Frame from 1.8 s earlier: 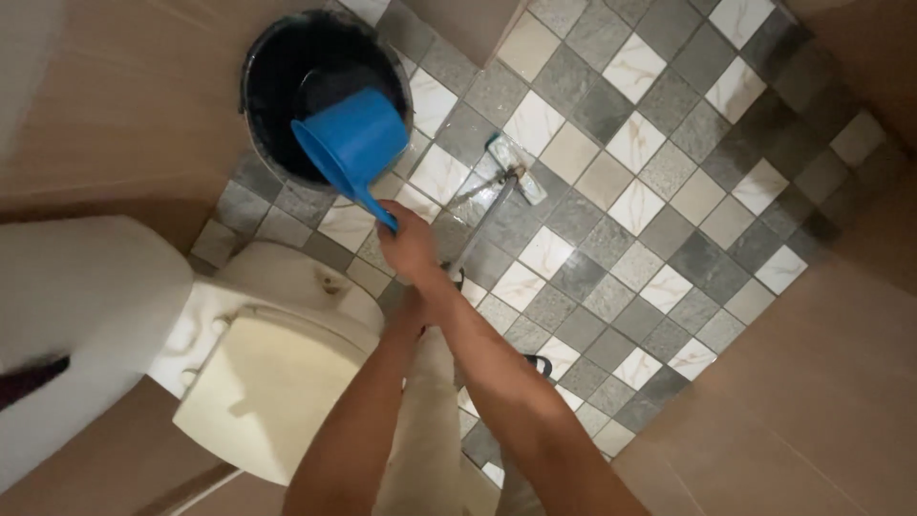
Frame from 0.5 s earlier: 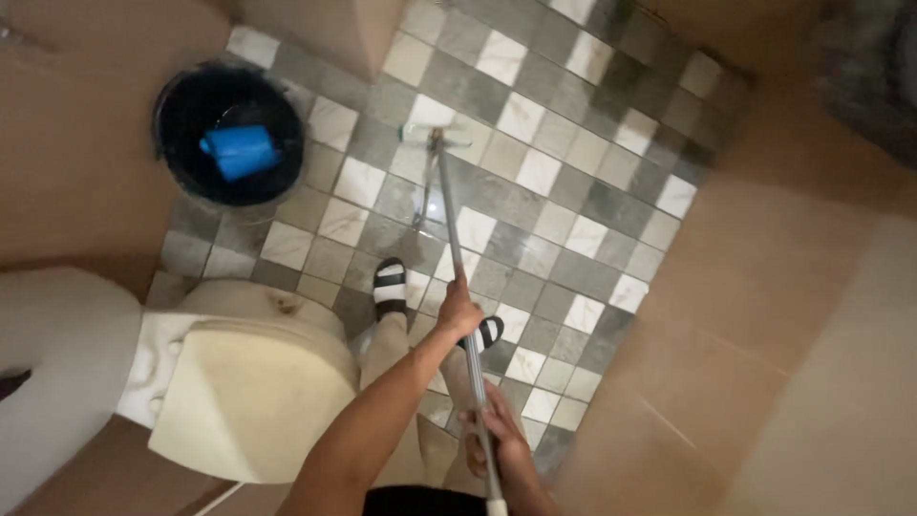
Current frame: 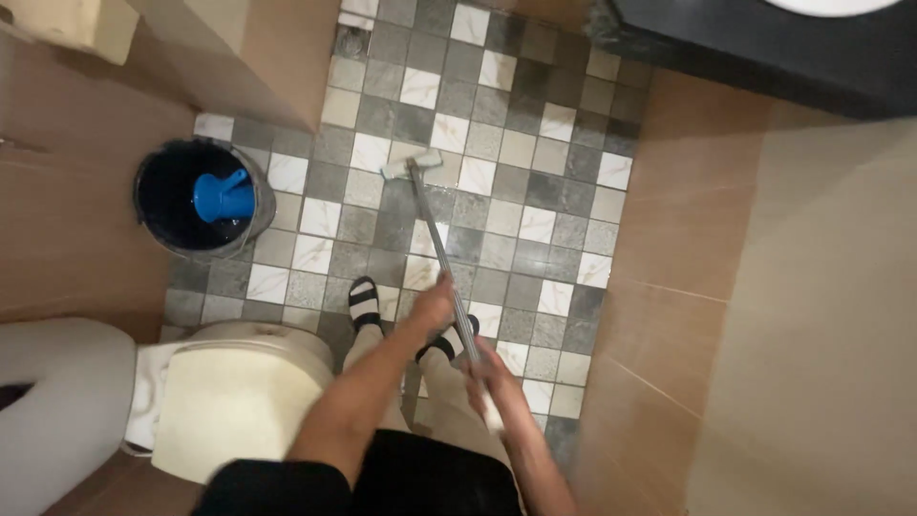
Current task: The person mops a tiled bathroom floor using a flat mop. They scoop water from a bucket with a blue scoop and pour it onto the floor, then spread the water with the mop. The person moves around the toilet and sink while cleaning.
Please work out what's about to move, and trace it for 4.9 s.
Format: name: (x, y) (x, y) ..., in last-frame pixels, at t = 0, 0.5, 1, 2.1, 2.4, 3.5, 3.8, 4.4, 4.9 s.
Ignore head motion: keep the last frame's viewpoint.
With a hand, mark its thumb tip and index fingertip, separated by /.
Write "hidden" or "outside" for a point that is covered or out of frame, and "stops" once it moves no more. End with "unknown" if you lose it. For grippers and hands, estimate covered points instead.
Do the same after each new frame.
long-handled flat mop: (441, 258) (489, 263) (478, 175) (569, 303) (540, 261) (479, 328) (553, 365) (668, 254) (605, 238)
left hand: (453, 284)/(450, 269) (513, 359)/(523, 331) (494, 246)/(505, 217) (562, 393)/(586, 367) (511, 336)/(533, 310) (444, 383)/(469, 354) (517, 432)/(543, 408) (632, 298)/(659, 267) (620, 330)/(623, 319)
right hand: (474, 366)/(479, 339) (534, 383)/(533, 359) (506, 265)/(510, 252) (580, 438)/(585, 423) (514, 370)/(523, 365) (453, 467)/(460, 445) (543, 515)/outside (686, 306)/(664, 302) (666, 354)/(654, 358)

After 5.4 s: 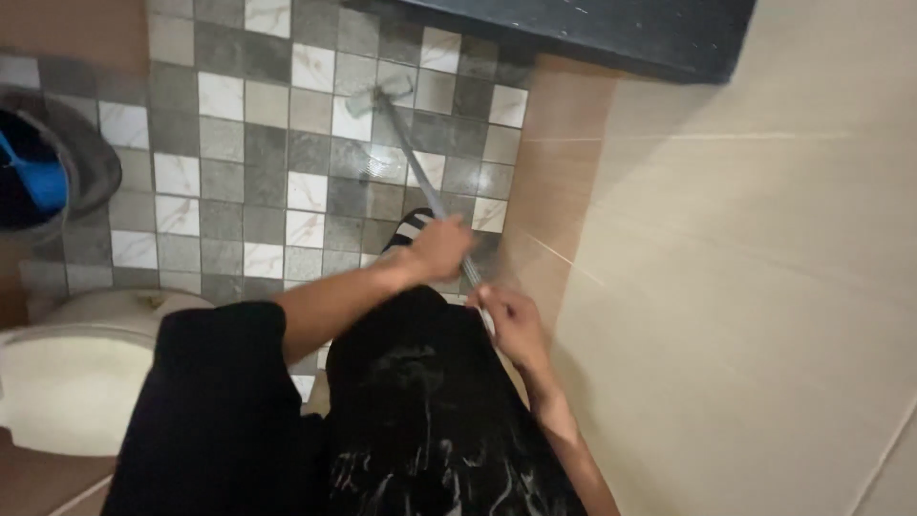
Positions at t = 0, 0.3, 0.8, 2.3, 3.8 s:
long-handled flat mop: (426, 186) (413, 147) (492, 231) (363, 121) (344, 165)
left hand: (457, 252)/(458, 250) (471, 212)/(467, 197) (541, 315)/(540, 308) (444, 152)/(433, 117) (429, 118)/(406, 110)
right hand: (479, 281)/(468, 292) (486, 230)/(482, 248) (577, 354)/(589, 340) (448, 187)/(459, 183) (464, 111)/(447, 137)

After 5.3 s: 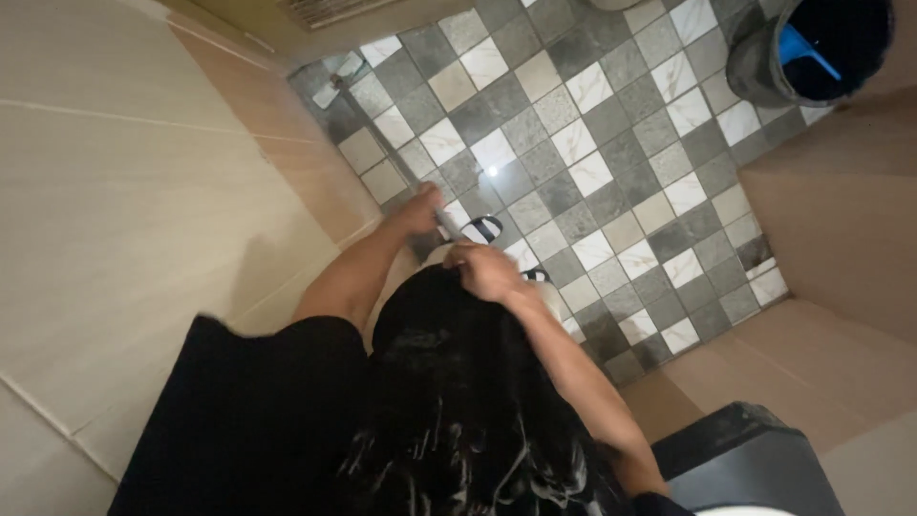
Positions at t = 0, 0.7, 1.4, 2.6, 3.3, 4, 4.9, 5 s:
long-handled flat mop: (398, 162) (477, 148) (711, 308) (702, 274) (678, 274) (678, 220) (690, 219) (700, 221)
left hand: (443, 220)/(446, 195) (518, 219)/(530, 194) (710, 381)/(720, 368) (680, 349)/(667, 346) (663, 332)/(655, 331) (640, 284)/(629, 279) (645, 275)/(663, 256) (635, 270)/(662, 250)
right hand: (463, 266)/(450, 267) (541, 256)/(547, 229) (767, 447)/(770, 431) (633, 379)/(646, 365) (651, 340)/(654, 354) (597, 283)/(610, 286) (652, 254)/(645, 274) (645, 249)/(641, 270)

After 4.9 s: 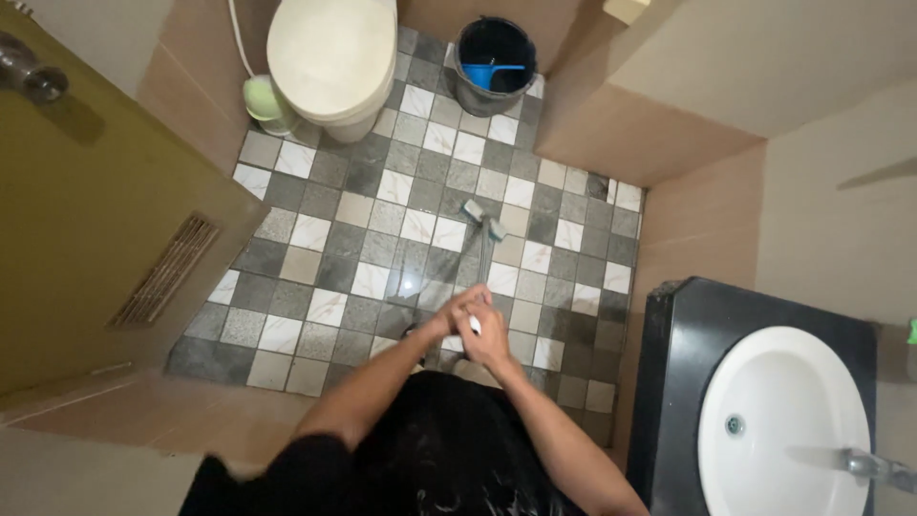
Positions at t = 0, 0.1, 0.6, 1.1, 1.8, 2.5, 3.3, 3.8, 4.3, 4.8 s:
long-handled flat mop: (481, 264) (491, 260) (495, 279) (476, 338) (494, 336) (511, 326) (530, 332) (529, 339) (512, 368) (542, 325)
left hand: (490, 319)/(494, 297) (485, 319)/(494, 291) (476, 388)/(477, 327) (455, 462)/(473, 402) (469, 464)/(459, 418) (494, 446)/(508, 393) (469, 447)/(496, 411) (467, 468)/(495, 435) (464, 502)/(498, 462) (498, 440)/(523, 407)
right hand: (457, 310)/(465, 326) (452, 309)/(463, 325) (459, 354)/(463, 357) (437, 397)/(431, 405) (462, 377)/(448, 411) (472, 386)/(468, 403) (483, 389)/(475, 397) (464, 425)/(469, 441) (464, 455)/(464, 466) (506, 395)/(496, 410)

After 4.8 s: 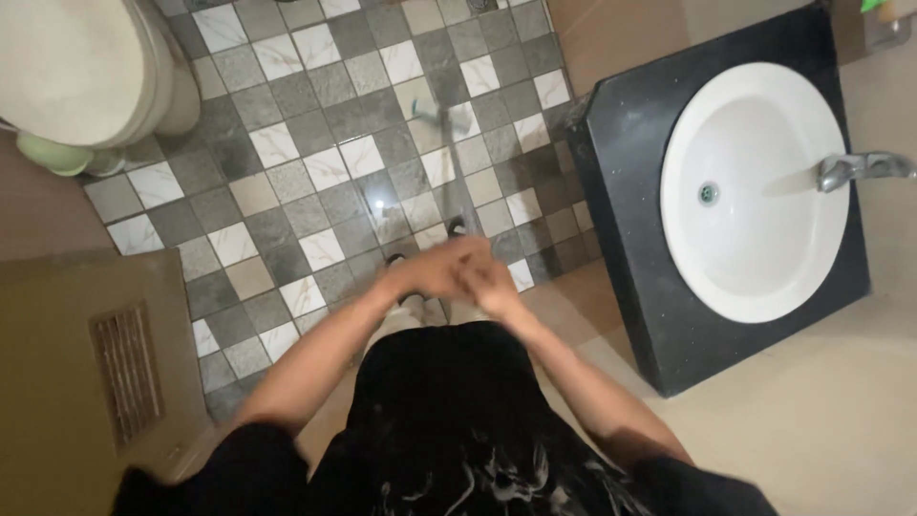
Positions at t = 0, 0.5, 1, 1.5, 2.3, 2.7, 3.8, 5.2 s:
long-handled flat mop: (458, 183) (449, 144) (381, 82) (298, 99) (184, 103) (188, 131) (154, 132) (60, 98)
left hand: (479, 309)/(487, 268) (478, 284)/(487, 239) (450, 184)/(444, 152) (386, 180)/(370, 149) (282, 196)/(276, 162) (260, 217)/(265, 185) (273, 229)/(265, 202) (201, 164)/(188, 153)
right hand: (464, 267)/(467, 286) (451, 253)/(460, 265) (418, 162)/(432, 185) (358, 172)/(378, 173) (219, 183)/(241, 193) (227, 220)/(242, 228) (182, 215)/(213, 229) (75, 145)/(120, 165)

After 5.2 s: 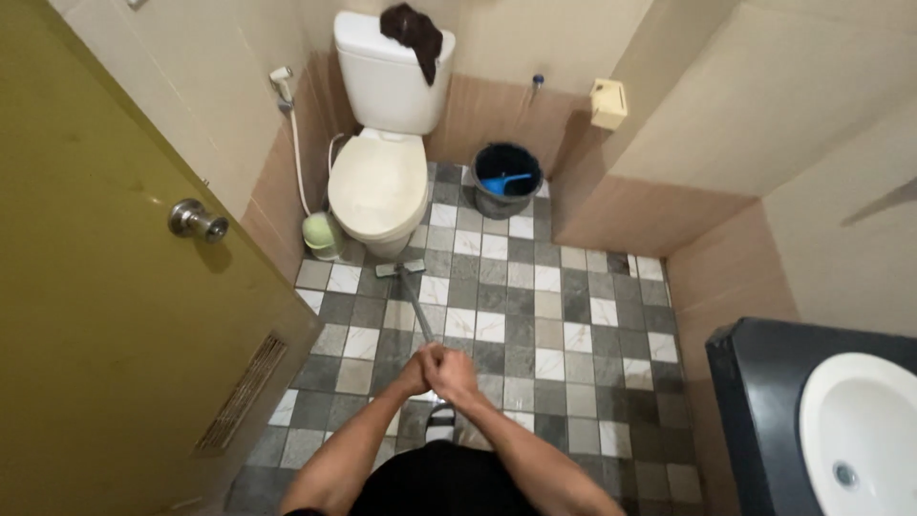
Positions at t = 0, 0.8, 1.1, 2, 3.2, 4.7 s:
long-handled flat mop: (418, 310) (400, 345) (384, 331) (401, 367) (437, 367) (469, 325)
left hand: (449, 380)/(448, 370) (438, 404)/(431, 400) (427, 401)/(422, 405) (436, 428)/(435, 425) (463, 427)/(462, 429) (481, 383)/(476, 369)
right hand: (425, 353)/(430, 372) (400, 391)/(421, 403) (385, 393)/(403, 404) (415, 439)/(430, 442) (430, 450)/(450, 462) (465, 372)/(458, 379)

